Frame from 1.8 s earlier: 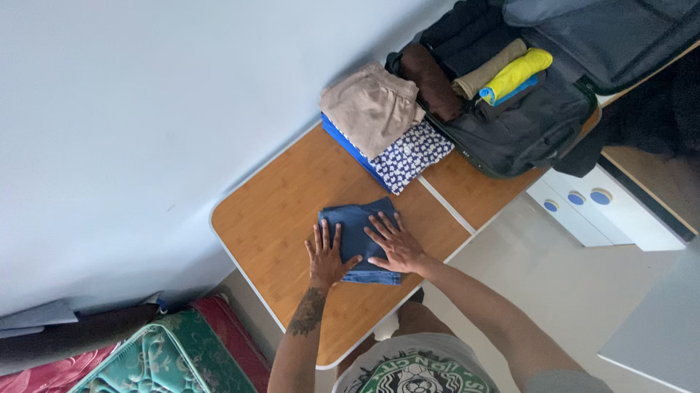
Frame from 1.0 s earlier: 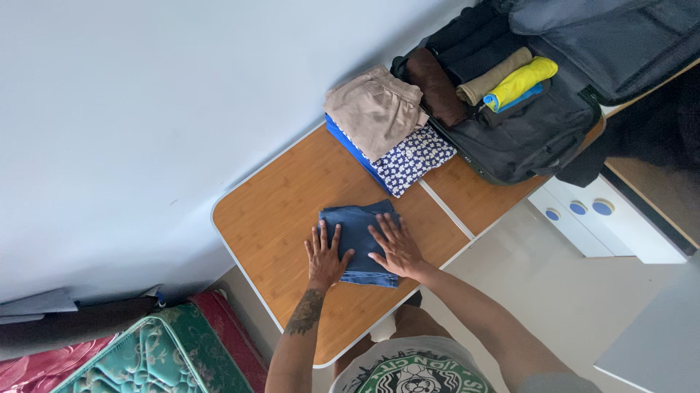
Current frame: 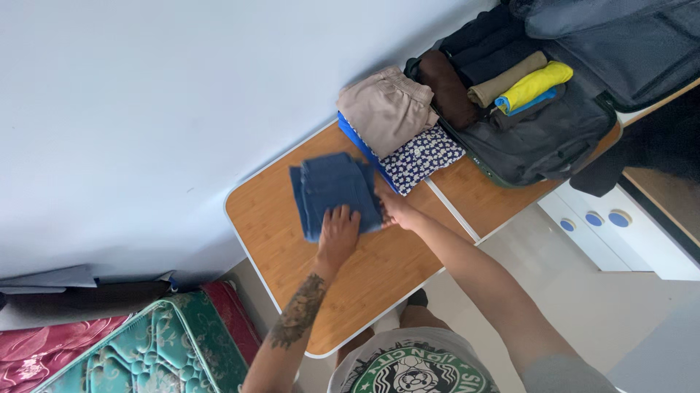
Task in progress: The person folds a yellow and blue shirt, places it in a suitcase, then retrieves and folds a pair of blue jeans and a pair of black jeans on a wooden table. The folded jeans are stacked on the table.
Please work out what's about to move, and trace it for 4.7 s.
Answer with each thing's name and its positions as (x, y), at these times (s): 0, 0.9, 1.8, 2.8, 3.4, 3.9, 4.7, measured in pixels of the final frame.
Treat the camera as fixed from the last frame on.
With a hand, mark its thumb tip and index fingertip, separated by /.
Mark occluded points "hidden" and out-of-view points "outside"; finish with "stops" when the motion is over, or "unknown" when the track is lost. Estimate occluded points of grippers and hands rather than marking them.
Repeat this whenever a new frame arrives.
folded blue jeans: (335, 194) (335, 190) (353, 175) stops
folded beige shorts: (387, 109) (387, 109) (387, 109) (384, 153) (320, 180) (326, 173) (372, 144)
left hand: (358, 234)/(356, 217) (354, 226)/(345, 203) (380, 163)/(369, 164) (362, 183)/(358, 172) (323, 220)/(289, 199) (345, 218)/(310, 195) (425, 191)/(412, 160)
right hand: (377, 185)/(374, 196) (390, 244)/(390, 230) (399, 247)/(398, 239) (412, 126)/(403, 134) (356, 192)/(359, 172) (364, 198)/(374, 167) (455, 201)/(455, 196)

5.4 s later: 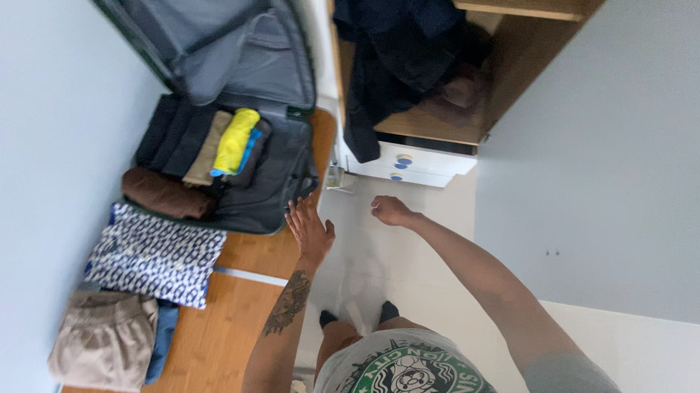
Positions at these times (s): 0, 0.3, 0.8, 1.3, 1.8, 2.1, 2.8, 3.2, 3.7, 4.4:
black jeans: (374, 100) (374, 100) (374, 100) (374, 100) (372, 107) (378, 95) (376, 124) (365, 179) (356, 208) (247, 266)
left hand: (327, 222)/(308, 195) (361, 199)/(350, 171) (379, 160)/(377, 139) (386, 157)/(384, 147) (388, 129)/(371, 99) (383, 100)/(380, 84) (380, 34)/(373, 25) (351, 101)/(334, 98) (276, 269)/(278, 256) (97, 379)/(64, 341)
right hand: (374, 211)/(374, 206) (405, 198)/(406, 194) (415, 157)/(418, 157) (414, 109)/(420, 99) (396, 99)/(396, 100) (390, 98)/(384, 94) (389, 92)/(402, 30) (387, 147)/(378, 136) (365, 102)/(364, 129) (298, 141)/(285, 147)

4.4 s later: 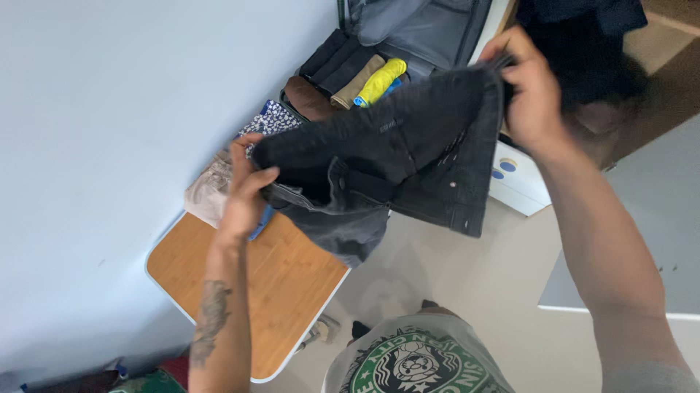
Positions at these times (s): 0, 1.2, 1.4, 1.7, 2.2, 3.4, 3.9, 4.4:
black jeans: (377, 164) (309, 235) (302, 239) (289, 237) (300, 273) (271, 211) (270, 208) (263, 207)
left hand: (270, 176)/(259, 142) (238, 259)/(215, 257) (243, 277)/(226, 256) (219, 255)/(210, 250) (230, 305)/(229, 298) (249, 203)/(238, 192) (248, 197)/(242, 189) (242, 189)/(239, 186)
right hand: (506, 66)/(489, 69) (363, 162)/(362, 152) (342, 172)/(362, 156) (328, 157)/(351, 139) (368, 209)/(369, 193) (247, 185)/(252, 178) (253, 177)/(256, 167) (257, 168)/(253, 169)

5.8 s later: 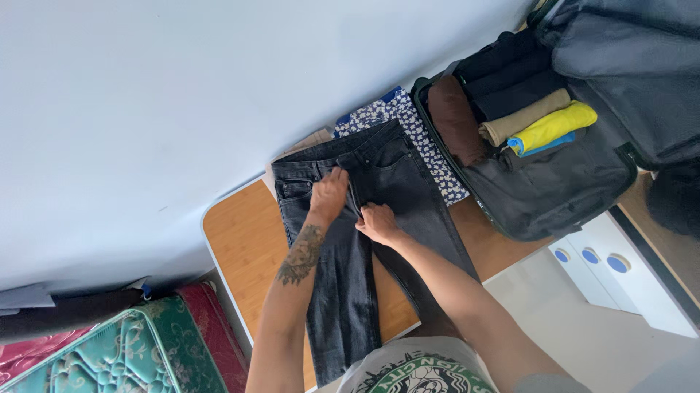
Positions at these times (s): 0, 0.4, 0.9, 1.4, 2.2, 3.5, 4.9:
left hand: (341, 183)/(343, 180) (343, 187)/(345, 183) (346, 198)/(353, 177) (346, 166)/(338, 160) (347, 167)/(342, 173) stops
right hand: (360, 220)/(367, 218) (363, 205)/(368, 208) (354, 169)/(361, 151) (363, 168)/(363, 173) (354, 175)/(361, 174) (357, 174)/(357, 175) (356, 177)/(355, 179)

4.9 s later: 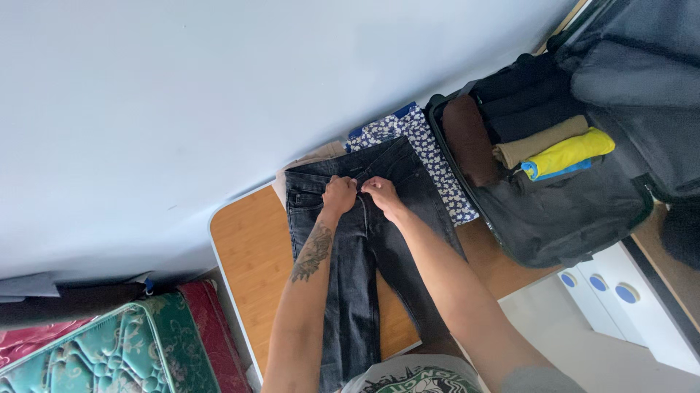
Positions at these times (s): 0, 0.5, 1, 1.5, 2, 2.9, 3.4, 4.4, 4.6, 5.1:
black jeans: (367, 234) (368, 234) (369, 235) (368, 233) (367, 233) (368, 236) (368, 235) (363, 247) (359, 253) (363, 258)
left hand: (354, 181)/(353, 184) (352, 186)/(349, 185) (351, 183)/(347, 183) (348, 179)/(345, 182) (347, 175)/(345, 178) (355, 193)/(351, 183) (362, 189)/(352, 184) (353, 210)/(343, 195) (344, 223)/(332, 206) (317, 233)/(303, 219)
right hand: (363, 187)/(362, 189) (362, 185)/(366, 190) (362, 190)/(365, 191) (362, 185)/(359, 187) (361, 178)/(361, 183) (359, 182)/(362, 177) (360, 179)/(363, 175) (354, 195)/(358, 195) (349, 203)/(355, 201) (388, 214)/(384, 194)

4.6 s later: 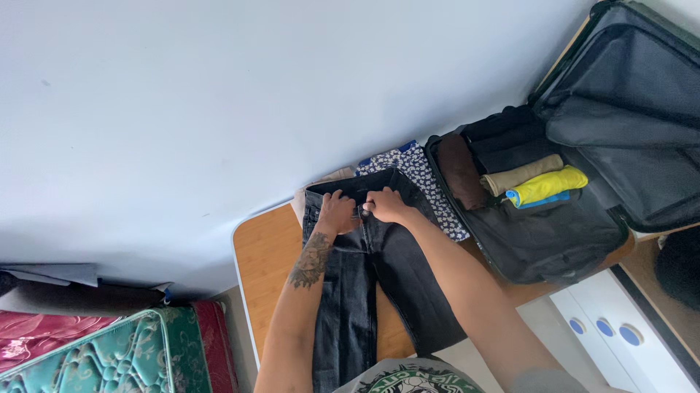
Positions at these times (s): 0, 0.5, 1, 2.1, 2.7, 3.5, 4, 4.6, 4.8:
black jeans: (371, 252) (374, 257) (366, 263) (366, 251) (425, 314) (479, 382) (497, 365) (561, 326) (592, 291)
left hand: (360, 223)/(351, 208) (335, 231)/(323, 218) (298, 209)/(297, 210) (287, 185)/(291, 184) (383, 224)/(396, 224) (449, 332)/(443, 313) (430, 371)/(423, 338) (405, 368)/(418, 327) (439, 389)/(426, 362)
right hand: (365, 207)/(370, 207) (399, 219)/(396, 202) (408, 179)/(399, 162) (418, 169)/(426, 170) (415, 247)/(430, 235) (516, 349)/(522, 295) (536, 356)/(571, 311) outside outside

